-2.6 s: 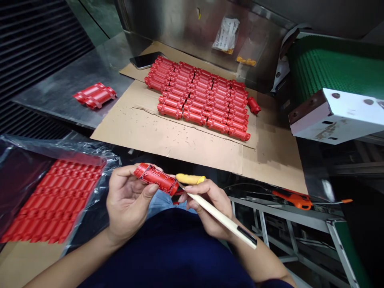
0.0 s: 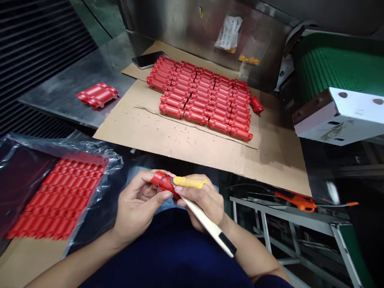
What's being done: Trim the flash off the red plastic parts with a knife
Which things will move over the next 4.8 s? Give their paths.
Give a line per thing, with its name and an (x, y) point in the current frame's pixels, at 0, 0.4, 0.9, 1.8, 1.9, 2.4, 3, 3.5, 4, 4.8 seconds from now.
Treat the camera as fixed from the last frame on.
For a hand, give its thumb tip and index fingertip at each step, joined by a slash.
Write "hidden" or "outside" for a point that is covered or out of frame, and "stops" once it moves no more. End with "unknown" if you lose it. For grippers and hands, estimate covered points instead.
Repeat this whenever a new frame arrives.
red plastic cylindrical part: (166, 183) (166, 184) (167, 183) (166, 185) (166, 186) (167, 186) (167, 186) (175, 190) (171, 192) (163, 175)
cream-handled trimming knife: (205, 220) (208, 219) (203, 225) (208, 222) (208, 223) (214, 221) (213, 223) (235, 199) (237, 169) (220, 219)
left hand: (173, 191)/(165, 184) (171, 191)/(164, 184) (172, 191)/(165, 185) (171, 193)/(163, 185) (170, 193)/(163, 185) (170, 193)/(163, 186) (171, 192)/(163, 185) (174, 197)/(170, 182) (168, 190)/(169, 169) (162, 172)/(166, 163)
right hand: (180, 201)/(174, 190) (183, 204)/(179, 192) (180, 204)/(175, 195) (182, 204)/(178, 193) (183, 204)/(178, 194) (186, 206)/(182, 194) (185, 207)/(180, 196) (198, 182)/(193, 180) (201, 170)/(202, 175) (193, 199)/(186, 187)

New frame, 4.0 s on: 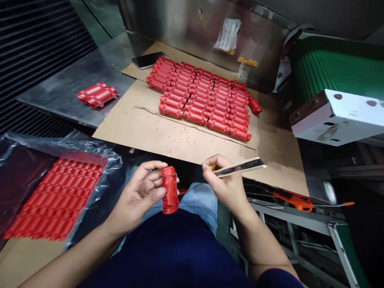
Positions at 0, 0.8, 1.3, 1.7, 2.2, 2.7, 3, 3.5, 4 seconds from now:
red plastic cylindrical part: (170, 190) (162, 174) (169, 185) (169, 185) (169, 186) (171, 183) (168, 181) (159, 176) (159, 178)
cream-handled trimming knife: (235, 169) (218, 217) (200, 225) (200, 225) (201, 227) (198, 238) (218, 221) (209, 221) (209, 222)
left hand: (167, 189)/(168, 168) (161, 171)/(165, 162) (169, 172)/(181, 170) (170, 172)/(183, 171) (170, 173)/(181, 172) (173, 172)/(178, 171) (171, 168)/(179, 169) (163, 178)/(156, 159) (164, 182)/(157, 163)
right hand: (200, 169)/(201, 174) (192, 198)/(185, 186) (169, 217)/(162, 202) (169, 217)/(162, 204) (171, 217)/(164, 206) (168, 213)/(159, 200) (189, 249)/(179, 238) (186, 200)/(180, 189) (185, 201)/(179, 189)

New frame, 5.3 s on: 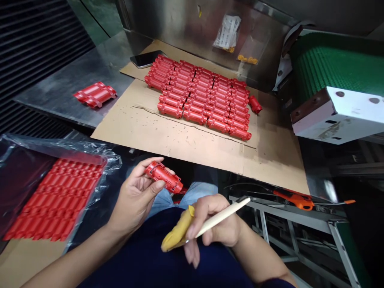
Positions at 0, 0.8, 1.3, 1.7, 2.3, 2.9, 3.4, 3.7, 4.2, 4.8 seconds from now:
red plastic cylindrical part: (164, 177) (162, 179) (162, 178) (162, 182) (162, 182) (159, 179) (159, 177) (157, 175) (155, 185) (158, 181)
cream-handled trimming knife: (214, 221) (215, 210) (233, 200) (226, 199) (227, 202) (230, 208) (208, 230) (235, 193) (206, 225) (235, 202)
left hand: (168, 178)/(162, 159) (165, 182)/(160, 159) (162, 178)/(160, 156) (164, 186)/(159, 157) (163, 186)/(158, 157) (160, 184)/(156, 156) (161, 178)/(156, 155) (160, 178)/(150, 160) (165, 189)/(149, 176) (163, 186)/(151, 165)
right hand: (200, 236)/(185, 228) (186, 200)/(182, 189) (205, 207)/(197, 197) (192, 193)/(187, 187) (192, 194)/(187, 188) (195, 197)/(188, 191) (184, 207)/(177, 193) (208, 194)/(201, 182) (183, 199)/(182, 186) (207, 181)/(206, 172)

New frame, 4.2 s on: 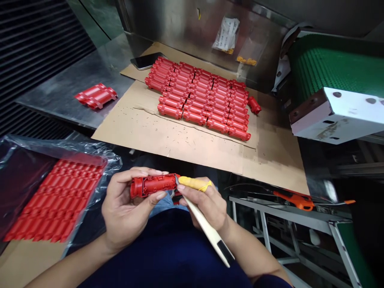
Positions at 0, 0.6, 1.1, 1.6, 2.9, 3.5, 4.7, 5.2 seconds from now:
red plastic cylindrical part: (154, 185) (158, 182) (159, 189) (158, 189) (158, 175) (111, 99) stops
red plastic cylindrical part: (170, 111) (170, 111) (170, 111) (170, 111) (170, 111) (170, 111) (181, 180) (175, 178)
cream-handled trimming knife: (205, 225) (233, 202) (206, 228) (218, 230) (247, 205) (244, 189) (224, 198) (214, 217)
left hand: (164, 189)/(149, 176) (163, 186)/(151, 165) (167, 194)/(159, 177) (166, 195)/(156, 176) (159, 173)/(145, 146) (140, 99)/(122, 87) (166, 174)/(170, 176) (173, 167)/(170, 168)
right hand: (183, 199)/(181, 186) (206, 181)/(205, 173) (181, 203)/(173, 190) (191, 202)/(184, 190) (241, 222)/(220, 220) (222, 190)/(214, 185) (195, 181)/(195, 190) (188, 193)/(185, 194)

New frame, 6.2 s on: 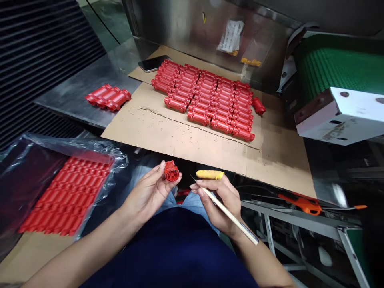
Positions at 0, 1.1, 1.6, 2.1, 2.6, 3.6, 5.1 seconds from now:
red plastic cylindrical part: (172, 172) (170, 174) (171, 174) (172, 175) (174, 183) (177, 189) (177, 184)
cream-handled trimming knife: (226, 211) (214, 219) (215, 219) (231, 207) (210, 228) (216, 243) (213, 222)
left hand: (166, 165)/(168, 165) (168, 166)/(166, 157) (168, 167)/(167, 157) (170, 164)/(172, 158) (178, 169)/(186, 165) (185, 178)/(192, 178) (181, 171)/(189, 168)
right hand: (201, 191)/(198, 185) (187, 207)/(182, 196) (187, 208)/(182, 198) (210, 184)/(209, 175) (182, 213)/(172, 203) (178, 210)/(175, 213) (185, 212)/(178, 208)

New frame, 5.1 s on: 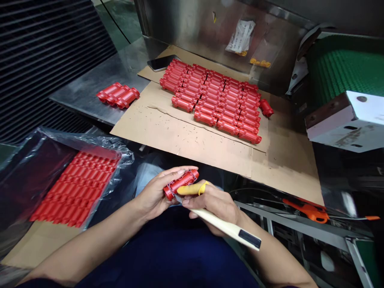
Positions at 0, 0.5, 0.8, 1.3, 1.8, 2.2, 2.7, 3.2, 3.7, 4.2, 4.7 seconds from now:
red plastic cylindrical part: (181, 183) (178, 171) (173, 172) (171, 174) (169, 176) (177, 174) (178, 172) (174, 172) (172, 173) (171, 173) (177, 173)
cream-handled trimming knife: (218, 223) (228, 224) (223, 222) (223, 223) (228, 218) (220, 232) (248, 194) (229, 219) (224, 223) (225, 223) (234, 233)
left hand: (186, 170)/(195, 168) (177, 161)/(176, 155) (175, 176)/(163, 165) (173, 179)/(162, 168) (171, 180)/(157, 169) (178, 165)/(171, 162) (177, 177)/(170, 164) (174, 174)/(164, 164) (173, 175)/(163, 165) (172, 177)/(161, 167) (177, 175)/(169, 166)
right hand: (190, 212)/(184, 207) (194, 211)/(188, 203) (199, 200)/(196, 186) (199, 200)/(195, 188) (201, 200)/(199, 189) (199, 196)/(194, 191) (215, 199)/(209, 199) (201, 200)/(197, 188) (199, 201)/(199, 187) (200, 200)/(196, 189) (204, 249)/(195, 239)

